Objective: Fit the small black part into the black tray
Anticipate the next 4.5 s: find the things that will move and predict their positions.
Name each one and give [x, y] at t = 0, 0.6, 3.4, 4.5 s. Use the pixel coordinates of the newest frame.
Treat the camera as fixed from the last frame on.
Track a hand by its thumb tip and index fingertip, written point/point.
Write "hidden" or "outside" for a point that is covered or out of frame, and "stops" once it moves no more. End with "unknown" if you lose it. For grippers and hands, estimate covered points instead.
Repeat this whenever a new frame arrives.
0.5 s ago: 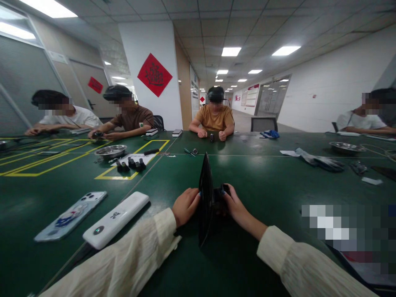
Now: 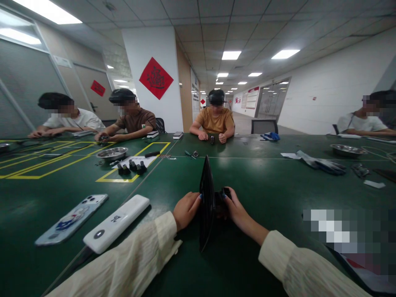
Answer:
black tray: [206, 202] [206, 203] [193, 212] [193, 200]
small black part: [222, 199] [222, 199] [202, 186] [199, 182]
right hand: [223, 194]/[222, 190] [223, 194]/[222, 190] [193, 199]/[200, 174] [178, 231]/[180, 204]

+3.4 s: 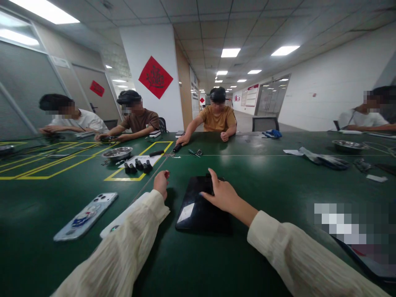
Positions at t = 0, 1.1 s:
black tray: [203, 206] [201, 196]
right hand: [202, 195]/[207, 171] [189, 225]/[189, 199]

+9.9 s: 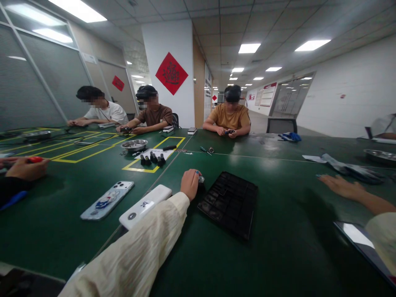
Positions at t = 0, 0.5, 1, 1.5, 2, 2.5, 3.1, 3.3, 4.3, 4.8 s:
black tray: [229, 203] [229, 203] [229, 203] [230, 196] [246, 166] [249, 177] [239, 189] [239, 214] stops
small black part: [200, 180] [200, 179] [201, 178] [201, 179] [200, 178] [202, 177] [203, 183] [202, 183] [208, 176] [243, 202]
left hand: [196, 172]/[200, 177] [198, 174]/[202, 179] [199, 174]/[203, 179] [197, 174]/[202, 179] [197, 173]/[202, 178] [201, 174]/[202, 177] [206, 189]/[207, 179] [203, 189]/[205, 176] [203, 166]/[214, 174] [236, 201]/[238, 190]
right hand: [314, 175]/[310, 176] outside/[201, 265] [220, 263]/[201, 242] [231, 224]/[227, 199] [263, 174]/[264, 175] [274, 178]/[267, 180] [249, 198]/[239, 201] [234, 220]/[227, 226] [233, 242]/[225, 214] [236, 212]/[230, 200]

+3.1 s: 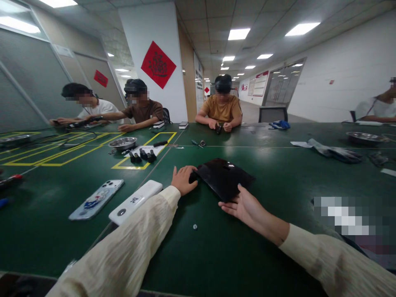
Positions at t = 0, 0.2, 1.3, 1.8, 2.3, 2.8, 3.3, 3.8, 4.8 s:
black tray: [224, 178] [222, 202] [222, 202] [222, 202] [222, 202] [222, 202] [222, 202] [222, 202] [238, 181]
small black part: [193, 176] [192, 176] [196, 169] [227, 190] [222, 176] [228, 177] [228, 175] [223, 172] [252, 174]
left hand: [196, 181]/[197, 172] [193, 182]/[195, 169] [190, 159]/[202, 166] [220, 190]/[223, 179] [203, 167]/[213, 174] [211, 177]/[208, 168] [206, 173]/[206, 166] [197, 205]/[196, 205] [199, 218]/[196, 217]
right hand: [236, 186]/[227, 190] [222, 208]/[216, 214] [217, 228]/[212, 203] [219, 200]/[213, 189] [231, 170]/[229, 161] [232, 169]/[232, 159] [226, 168]/[225, 158] [218, 173]/[221, 165] [254, 172]/[249, 166]

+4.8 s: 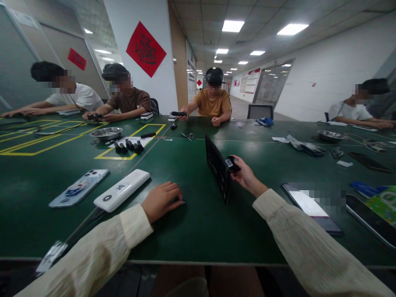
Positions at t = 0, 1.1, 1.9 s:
black tray: [218, 168] [210, 174] [209, 175]
small black part: [232, 164] hidden [224, 173]
left hand: [182, 202]/[180, 201] [198, 171]/[197, 169] unknown
right hand: [234, 162]/[231, 157] [222, 171]/[222, 167] [221, 172]/[220, 168]

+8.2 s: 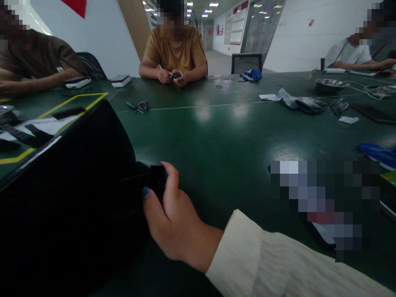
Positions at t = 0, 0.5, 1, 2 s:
black tray: hidden [42, 235] [110, 206] [108, 210]

